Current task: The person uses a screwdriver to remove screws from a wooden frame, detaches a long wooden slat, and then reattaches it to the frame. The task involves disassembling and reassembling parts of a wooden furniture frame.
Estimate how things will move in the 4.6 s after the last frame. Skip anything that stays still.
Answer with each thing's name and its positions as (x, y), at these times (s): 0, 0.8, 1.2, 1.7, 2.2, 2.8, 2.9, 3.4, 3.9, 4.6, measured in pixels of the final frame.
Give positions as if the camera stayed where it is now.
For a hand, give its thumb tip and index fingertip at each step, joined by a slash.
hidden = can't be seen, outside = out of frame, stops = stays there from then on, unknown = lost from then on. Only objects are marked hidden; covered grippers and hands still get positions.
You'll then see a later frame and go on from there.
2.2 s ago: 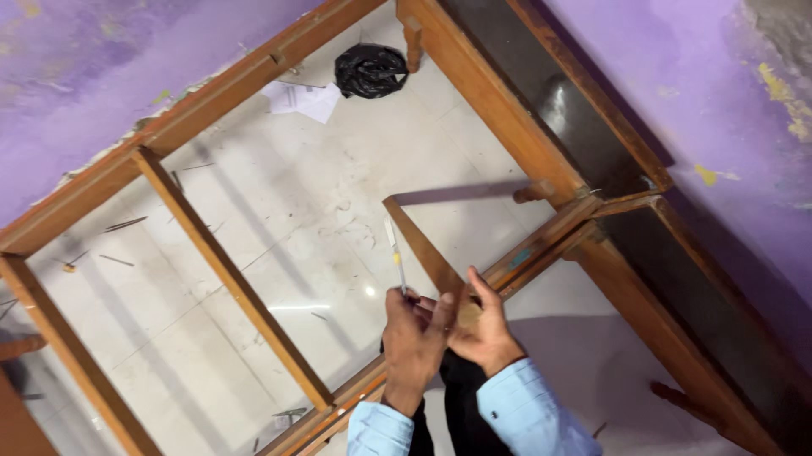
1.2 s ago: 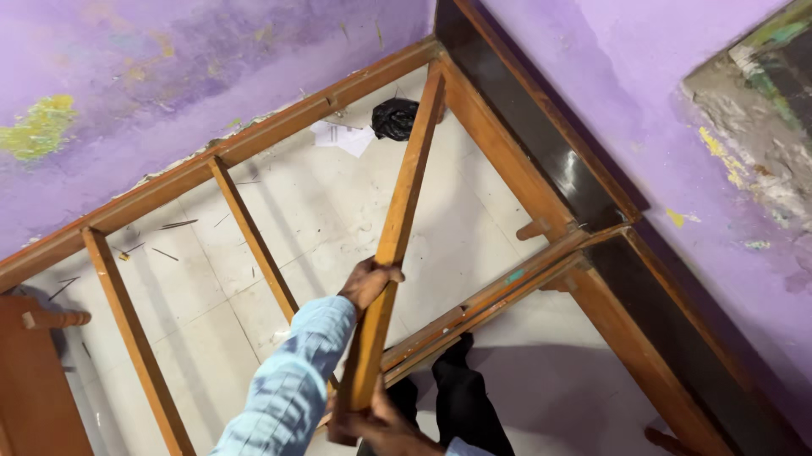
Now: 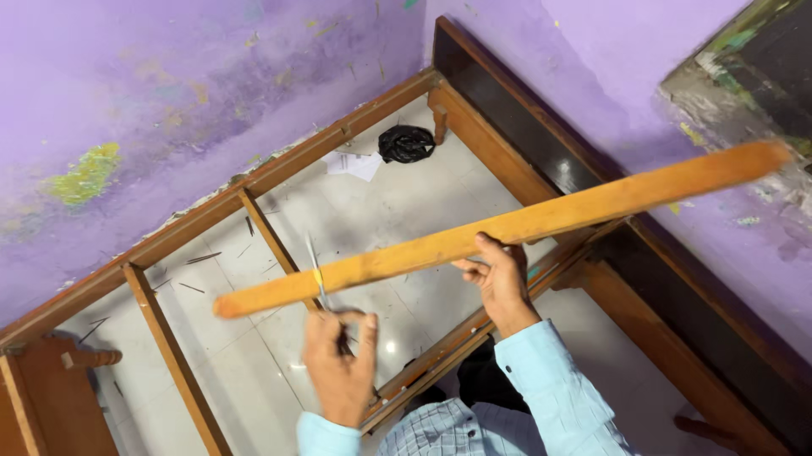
long wooden slat: (495, 232) (414, 272) (467, 266) (461, 271) (387, 301) (343, 378) (361, 368) (386, 356) (476, 307) (515, 274)
purple-handled screwdriver: (324, 298) (264, 297) (271, 311) (267, 318) (255, 333) (294, 320) (308, 318) (330, 319) (382, 278) (351, 345)
left hand: (373, 321)/(362, 325) (240, 308)/(281, 278) (226, 333)/(271, 319) (222, 343)/(263, 325) (277, 361)/(251, 323) (408, 343)/(377, 332) (416, 342)/(386, 329) (377, 324)/(371, 322) (455, 317)/(433, 289) (414, 359)/(384, 331)
right hand: (481, 238)/(477, 234) (519, 243)/(503, 238) (517, 255)/(508, 226) (508, 258)/(498, 228) (494, 250)/(478, 248) (441, 294)/(433, 299) (441, 284)/(429, 284) (378, 389)/(370, 311) (410, 326)/(408, 291) (477, 280)/(462, 284)

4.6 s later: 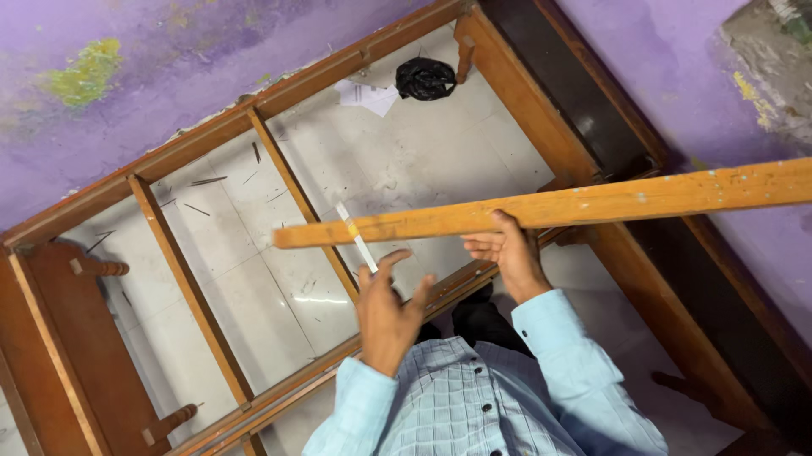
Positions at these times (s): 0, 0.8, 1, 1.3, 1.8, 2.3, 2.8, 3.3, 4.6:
long wooden slat: (539, 210) (440, 219) (454, 221) (495, 236) (542, 272) (552, 281) (580, 291) (581, 318) (626, 286)
purple-handled screwdriver: (369, 261) (353, 287) (357, 291) (377, 310) (421, 350) (429, 382) (398, 367) (376, 342) (537, 319)
left hand: (431, 279)/(403, 250) (405, 304)/(388, 297) (411, 310)/(393, 292) (432, 321)/(416, 313) (480, 360)/(463, 354) (489, 386)/(474, 384) (464, 380)/(442, 370) (430, 359)/(416, 350) (617, 412)/(573, 329)
right hand: (500, 212)/(482, 217) (529, 228)/(493, 213) (530, 231)/(495, 218) (554, 245)/(514, 230) (588, 278)/(551, 261) (598, 291)/(553, 280) (556, 297)/(537, 292) (517, 320)/(515, 312) (513, 320)/(518, 302)

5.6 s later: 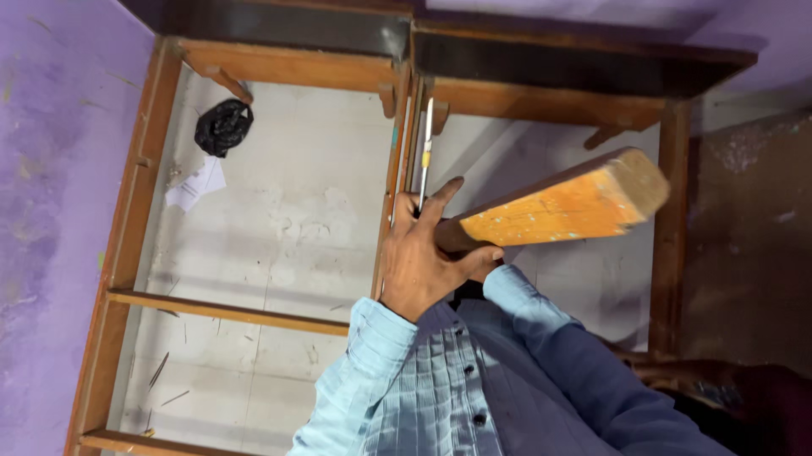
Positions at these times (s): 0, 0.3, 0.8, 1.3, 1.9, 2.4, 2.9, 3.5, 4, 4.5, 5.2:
long wooden slat: (533, 213) (507, 219) (455, 192) (465, 162) (444, 70) (376, 100) (472, 85) (428, 148) (344, 255) (363, 270) (334, 310)
purple-handled screwdriver: (422, 187) (421, 204) (377, 198) (389, 173) (382, 107) (340, 120) (367, 156) (390, 357) (354, 284) (319, 288) (308, 311)
left hand: (500, 258)/(455, 182) (495, 273)/(457, 201) (458, 243)/(413, 197) (471, 217)/(423, 171) (467, 133)/(410, 105) (429, 108)/(355, 110) (456, 158)/(382, 134) (342, 322)/(353, 328) (382, 278)/(361, 263) (363, 314)/(343, 277) (339, 323)/(320, 297)
right hand: (439, 255)/(437, 242) (434, 254)/(432, 239) (431, 203)/(430, 179) (504, 193)/(424, 96) (424, 76)/(416, 59) (418, 71)/(382, 87) (415, 165)/(408, 148) (420, 139)/(408, 149) (379, 185)/(354, 194) (377, 245)/(359, 252) (357, 264)/(323, 264)

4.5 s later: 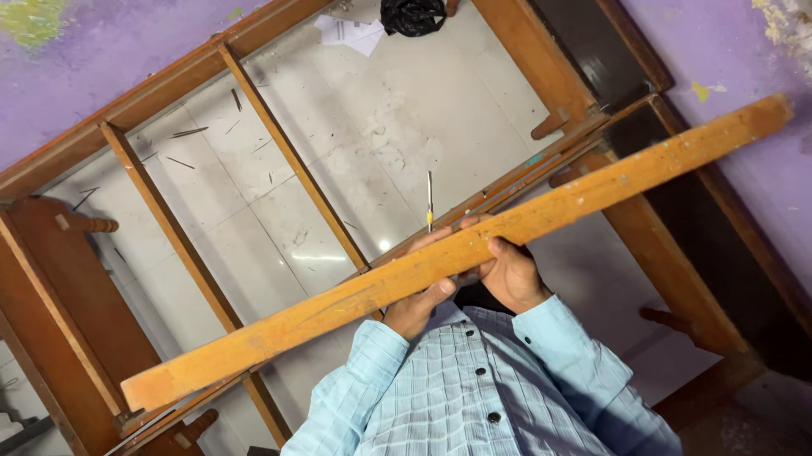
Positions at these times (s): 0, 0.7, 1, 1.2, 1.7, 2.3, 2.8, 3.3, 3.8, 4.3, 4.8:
long wooden slat: (469, 247) (420, 252) (423, 272) (424, 287) (413, 309) (383, 369) (346, 423) (319, 447) outside outside outside
purple-handled screwdriver: (430, 227) (402, 233) (404, 254) (405, 270) (409, 336) (377, 397) outside outside outside outside outside
left hand: (451, 283)/(447, 235) (420, 268)/(416, 230) (426, 284)/(414, 242) (428, 299)/(411, 256) (407, 330)/(394, 291) (373, 397)/(362, 353) outside/(321, 419) outside/(296, 451) outside outside outside
right hand: (498, 241)/(471, 228) (485, 244)/(440, 209) (481, 253)/(448, 229) (478, 264)/(443, 240) (461, 274)/(417, 257) (425, 338)/(388, 316) (376, 385)/(347, 359) (332, 402)/(305, 390) (316, 455)/(284, 442) outside outside

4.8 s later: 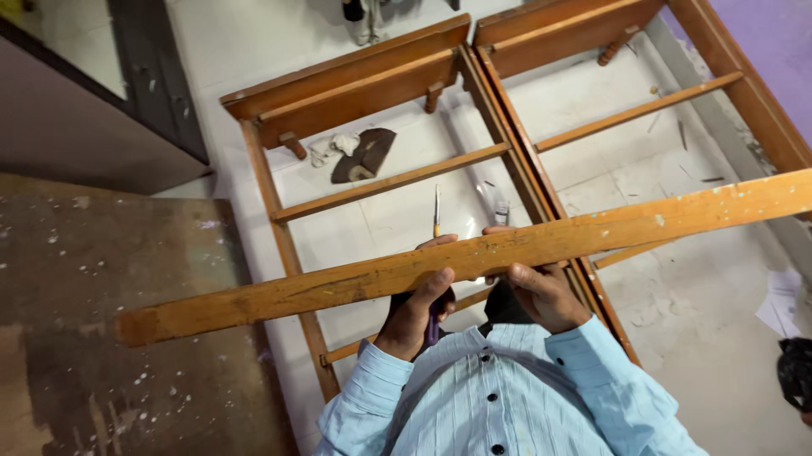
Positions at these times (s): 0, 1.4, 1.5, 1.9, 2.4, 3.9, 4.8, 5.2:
long wooden slat: (476, 256) (368, 193) (370, 170) (391, 68) (381, 46) (298, 46) outside outside
purple-handled screwdriver: (435, 243) (328, 180) (330, 159) (350, 67) (330, 53) (246, 39) outside outside
left hand: (447, 270)/(454, 242) (339, 203)/(346, 176) (342, 179)/(347, 156) (362, 76)/(362, 72) (344, 64)/(341, 62) (241, 21)/(271, 32) outside outside
right hand: (515, 266)/(490, 233) (413, 181)/(391, 169) (411, 157)/(389, 150) (426, 50)/(402, 59) (403, 35)/(381, 46) (457, 20)/(431, 42) outside outside

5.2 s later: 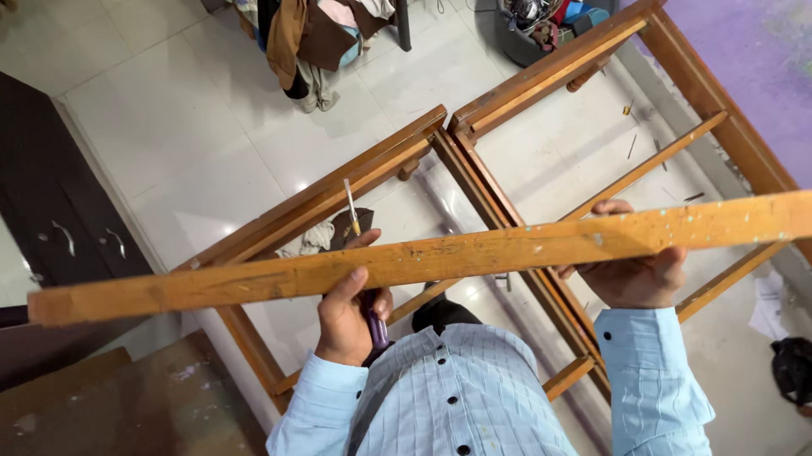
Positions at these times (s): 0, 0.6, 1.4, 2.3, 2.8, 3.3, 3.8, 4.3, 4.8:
long wooden slat: (438, 258) (402, 274) (289, 300) (348, 163) (343, 144) (348, 132) (352, 129) (355, 129) (364, 153)
purple-handled screwdriver: (365, 272) (327, 277) (310, 215) (349, 260) (342, 284) (341, 279) (350, 277) (354, 273) (367, 288)
left hand: (358, 270)/(377, 238) (300, 243)/(330, 235) (290, 200)/(314, 202) (338, 240)/(360, 244) (332, 266)/(351, 265) (330, 263)/(347, 260) (340, 260)/(357, 259) (342, 254)/(360, 249) (362, 266)/(385, 264)
right hand: (687, 257)/(599, 217) (686, 316)/(579, 322) outside/(472, 445) (397, 203)/(396, 208) (359, 160)/(355, 169) (371, 153)/(369, 161) (373, 158)/(370, 169) (380, 153)/(378, 168) (494, 211)/(483, 208)

